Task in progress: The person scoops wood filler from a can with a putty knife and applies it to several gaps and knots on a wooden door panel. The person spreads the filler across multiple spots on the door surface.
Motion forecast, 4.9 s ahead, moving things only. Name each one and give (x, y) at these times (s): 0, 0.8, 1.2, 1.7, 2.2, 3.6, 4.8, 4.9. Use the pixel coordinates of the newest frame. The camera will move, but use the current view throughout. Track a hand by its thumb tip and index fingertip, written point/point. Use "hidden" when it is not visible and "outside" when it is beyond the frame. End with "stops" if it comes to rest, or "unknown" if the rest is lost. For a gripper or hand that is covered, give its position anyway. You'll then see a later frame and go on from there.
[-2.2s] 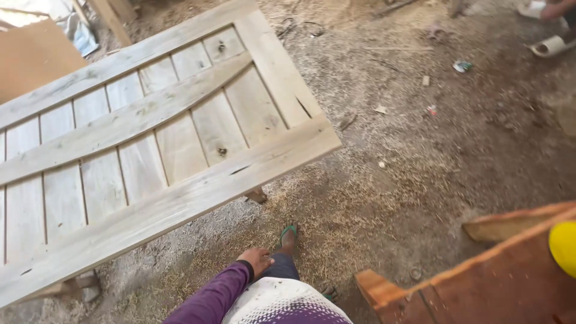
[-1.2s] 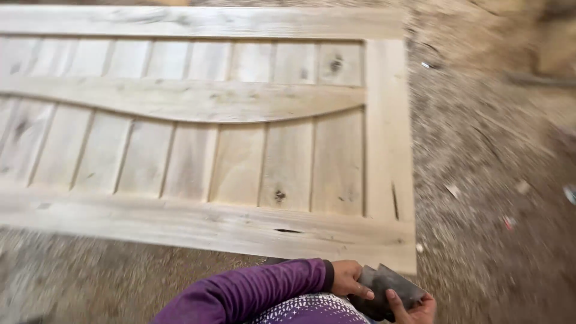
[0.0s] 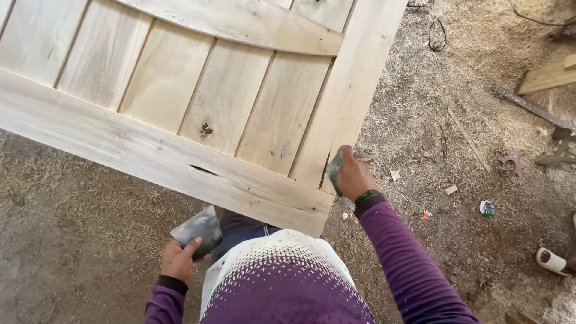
larger metal scraper blade: (198, 231) (199, 222) (200, 217) (195, 227) (194, 229) (172, 256) (124, 284) (120, 286)
smaller metal scraper blade: (336, 171) (336, 198) (372, 163) (339, 155) hidden hidden (350, 187) (346, 191)
left hand: (199, 238)/(200, 232) (199, 228)/(199, 221) (199, 223)/(199, 214) (196, 234)/(196, 228) (195, 235)/(195, 228) (163, 259)/(165, 256) unknown
right hand: (342, 166)/(344, 154) (339, 197)/(349, 180) (370, 163)/(381, 156) (345, 152)/(341, 142) (325, 191)/(315, 185) (311, 179)/(314, 172) (348, 190)/(354, 183) (302, 183)/(314, 180)

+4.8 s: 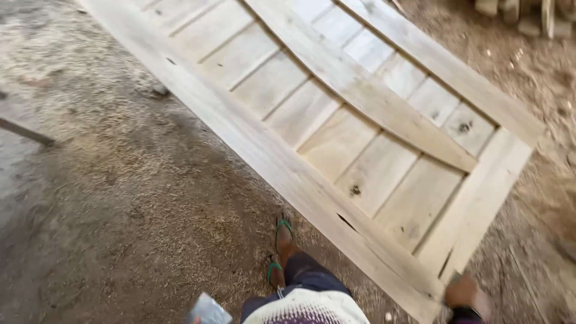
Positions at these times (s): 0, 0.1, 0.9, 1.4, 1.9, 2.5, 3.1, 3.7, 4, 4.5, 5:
larger metal scraper blade: (208, 290) (203, 291) (255, 192) outside outside outside outside outside outside outside outside
smaller metal scraper blade: (455, 278) (453, 280) (431, 302) hidden hidden outside outside outside stops
right hand: (448, 280)/(454, 276) (410, 256)/(418, 258) (446, 303)/(451, 310) outside/(339, 310) outside outside outside outside outside outside outside

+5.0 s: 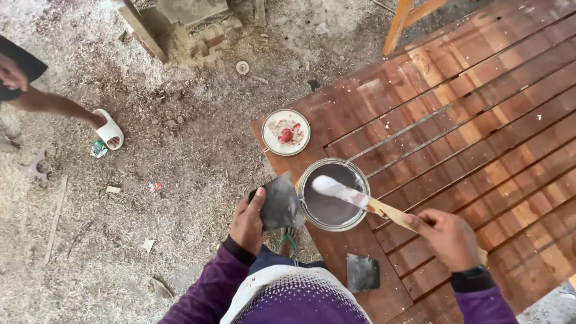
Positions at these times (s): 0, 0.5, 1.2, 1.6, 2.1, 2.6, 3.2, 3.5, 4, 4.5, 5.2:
larger metal scraper blade: (277, 203) (299, 190) (312, 198) (312, 200) (312, 204) (303, 199) (295, 209) (298, 209) (282, 214) (265, 215) (209, 173)
smaller metal scraper blade: (363, 273) (363, 273) (363, 273) (363, 273) (363, 273) (363, 273) (362, 270) (358, 271) (388, 274) (447, 290) (325, 255)
flat wooden stirring stick: (394, 216) (444, 223) (402, 224) (388, 237) (413, 225) (428, 215) (382, 196) stops
left hand: (260, 190)/(273, 194) (285, 173)/(298, 176) (294, 175)/(310, 181) (291, 176)/(308, 183) (291, 179)/(309, 183) (282, 175)/(304, 182) (271, 186)/(295, 190) (274, 185)/(294, 191) (257, 191)/(281, 196) (239, 195)/(262, 198) (182, 154)/(208, 156)
right hand: (407, 218)/(418, 225) (479, 238)/(477, 236) (417, 232)/(434, 233) (410, 262)/(390, 233) (427, 255)/(418, 231) (431, 230)/(409, 204) (360, 268)/(379, 256) (348, 272)/(382, 267) (382, 272)/(413, 270) (452, 298)/(447, 302) (330, 258)/(329, 236)

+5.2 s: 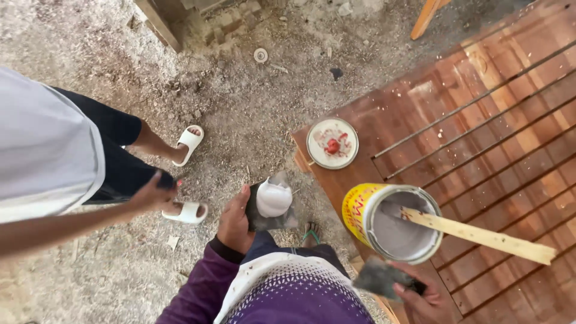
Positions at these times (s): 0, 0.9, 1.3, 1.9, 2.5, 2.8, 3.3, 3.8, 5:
larger metal scraper blade: (272, 204) (221, 184) (218, 180) (219, 166) (231, 163) (228, 159) (211, 157) (185, 113) (223, 139)
smaller metal scraper blade: (385, 280) (336, 153) (333, 155) (312, 162) (228, 148) (224, 147) (247, 155) (236, 162) (254, 134)
left hand: (243, 186)/(268, 184) (201, 165)/(222, 171) (198, 159)/(220, 165) (198, 144)/(224, 150) (210, 135)/(234, 147) (207, 138)/(232, 147) (194, 124)/(223, 132) (138, 165)/(172, 116) (198, 110)/(220, 131)
right hand: (397, 288)/(392, 263) (339, 157)/(340, 148) (338, 162)/(336, 149) (321, 164)/(316, 150) (248, 184)/(217, 154) (242, 198)/(208, 169) (253, 183)/(237, 165) (255, 149)/(243, 129) (253, 158)/(257, 132)

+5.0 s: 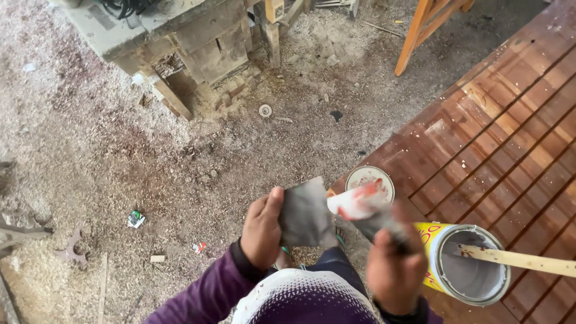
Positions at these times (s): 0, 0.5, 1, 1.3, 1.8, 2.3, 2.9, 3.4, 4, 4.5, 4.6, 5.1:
larger metal scraper blade: (305, 214) (301, 227) (308, 272) (293, 199) (346, 229) (316, 222) (310, 231) (307, 227) (304, 234) (325, 223) (326, 222) (306, 225)
smaller metal scraper blade: (373, 219) (350, 208) (371, 229) (356, 221) (368, 246) (359, 226) (347, 198) (322, 233) (349, 219) (352, 240) (353, 242) (374, 233)
left hand: (280, 192)/(299, 207) (276, 189)/(309, 198) (300, 220)/(311, 238) (263, 203)/(291, 202) (343, 281)/(338, 231) (290, 201)/(306, 215) (282, 204)/(305, 214) (286, 209)/(311, 216) (280, 201)/(310, 204) (305, 289)/(315, 233) (314, 286)/(320, 232) (280, 212)/(299, 211)
right hand: (367, 237)/(375, 217) (367, 232)/(358, 217) (386, 210)/(365, 193) (376, 207)/(359, 192) (373, 225)/(348, 208) (367, 252)/(381, 227) (368, 232)/(340, 208) (346, 281)/(316, 257) (361, 243)/(351, 229) (361, 221)/(335, 202) (366, 220)/(343, 199) (391, 249)/(388, 218)

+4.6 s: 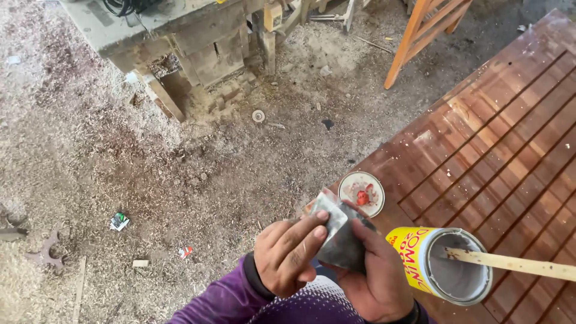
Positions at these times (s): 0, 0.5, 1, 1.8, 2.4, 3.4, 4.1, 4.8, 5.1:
larger metal scraper blade: (325, 219) (302, 225) (295, 222) (316, 221) (301, 224) (311, 229) (341, 225) (304, 222) (302, 236)
smaller metal scraper blade: (347, 241) (369, 231) (344, 207) (374, 229) (361, 197) (342, 222) (366, 249) (322, 237) (375, 214)
left hand: (313, 280)/(319, 229) (278, 211)/(296, 211) (264, 193)/(297, 196) (307, 240)/(307, 219) (275, 199)/(298, 208) (284, 198)/(309, 202) (340, 280)/(341, 234) (282, 194)/(306, 200) (283, 198)/(312, 209)
right hand: (361, 220)/(338, 201) (385, 246)/(382, 217) (356, 234)/(346, 219) (396, 224)/(386, 193) (378, 224)/(361, 207) (348, 240)/(339, 226) (373, 227)/(348, 216) (321, 266)/(317, 257) (386, 227)/(382, 198)

